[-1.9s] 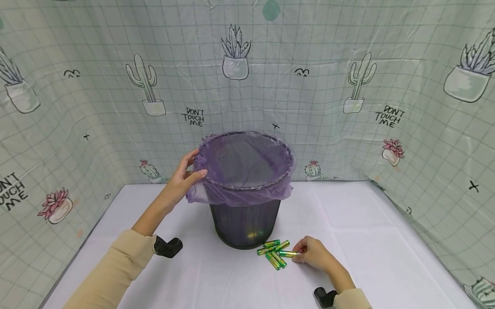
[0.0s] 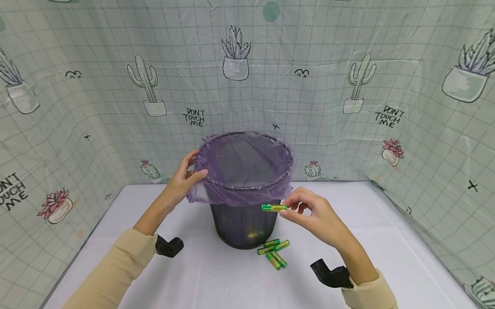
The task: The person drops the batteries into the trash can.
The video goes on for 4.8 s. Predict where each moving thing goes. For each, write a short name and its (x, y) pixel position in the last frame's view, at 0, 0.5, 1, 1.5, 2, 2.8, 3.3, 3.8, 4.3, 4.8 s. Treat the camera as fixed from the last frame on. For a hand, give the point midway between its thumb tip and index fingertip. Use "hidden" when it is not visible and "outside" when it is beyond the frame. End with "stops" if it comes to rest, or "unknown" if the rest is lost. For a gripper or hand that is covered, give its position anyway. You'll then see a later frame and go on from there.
green and gold battery: (274, 207) (264, 183) (263, 180) hidden hidden hidden hidden hidden hidden hidden
right hand: (284, 210) (274, 189) (269, 182) (268, 182) (274, 182) (288, 214) (289, 232) (288, 242) (289, 247) (291, 248)

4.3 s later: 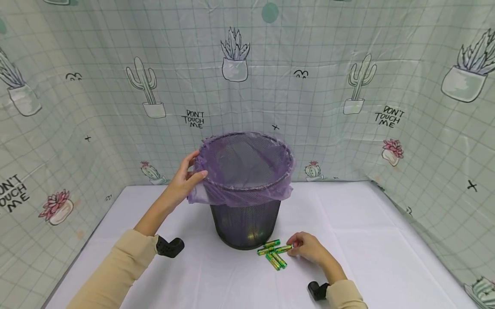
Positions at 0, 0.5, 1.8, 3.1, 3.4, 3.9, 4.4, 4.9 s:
green and gold battery: (284, 249) (284, 249) (279, 236) (271, 183) (266, 179) (272, 176) hidden hidden
right hand: (289, 247) (291, 249) (286, 237) (283, 190) (277, 181) (275, 178) (275, 178) (279, 186)

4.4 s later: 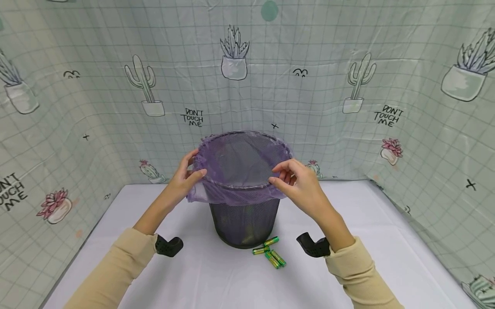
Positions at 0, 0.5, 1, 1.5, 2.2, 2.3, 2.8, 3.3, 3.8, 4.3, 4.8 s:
green and gold battery: (278, 257) (278, 257) (278, 257) (278, 257) (278, 257) (278, 257) (278, 258) (279, 257) (279, 259) (277, 244) (271, 214)
right hand: (275, 177) (279, 185) (286, 211) (286, 236) (285, 257) (285, 258) (285, 262) (285, 262) (287, 260) (284, 248) (280, 219)

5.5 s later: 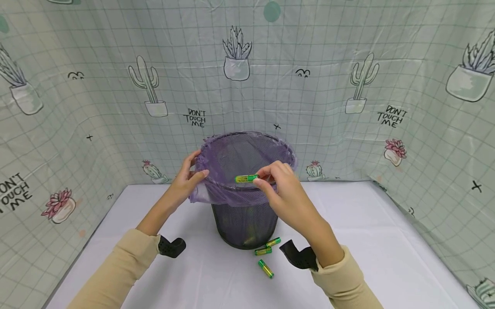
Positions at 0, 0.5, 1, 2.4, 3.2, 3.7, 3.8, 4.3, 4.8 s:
right hand: (258, 181) (242, 182) (244, 180) (278, 228) (278, 241) (279, 240) (280, 242) (282, 249) (283, 247)

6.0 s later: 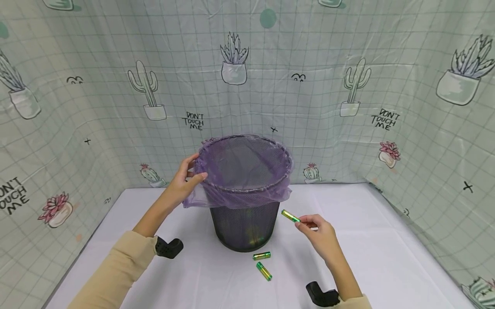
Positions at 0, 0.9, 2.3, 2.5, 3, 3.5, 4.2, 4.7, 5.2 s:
green and gold battery: (291, 217) (291, 174) hidden hidden hidden hidden hidden hidden hidden
right hand: (298, 221) (300, 181) (271, 183) (279, 190) (277, 227) (273, 254) (270, 273) stops

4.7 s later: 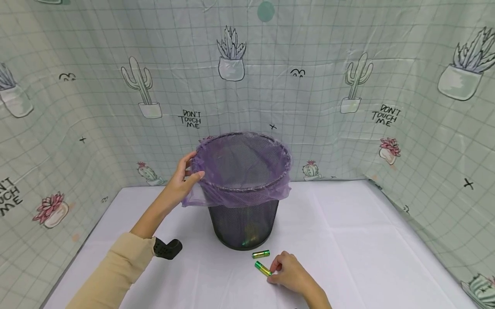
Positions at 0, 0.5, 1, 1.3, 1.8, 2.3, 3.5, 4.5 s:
green and gold battery: (264, 270) (264, 269) (265, 268) (265, 265) (266, 231) (267, 204) hidden hidden
right hand: (271, 275) (271, 274) (273, 271) (273, 264) (277, 233) (279, 209) (264, 188) (273, 225)

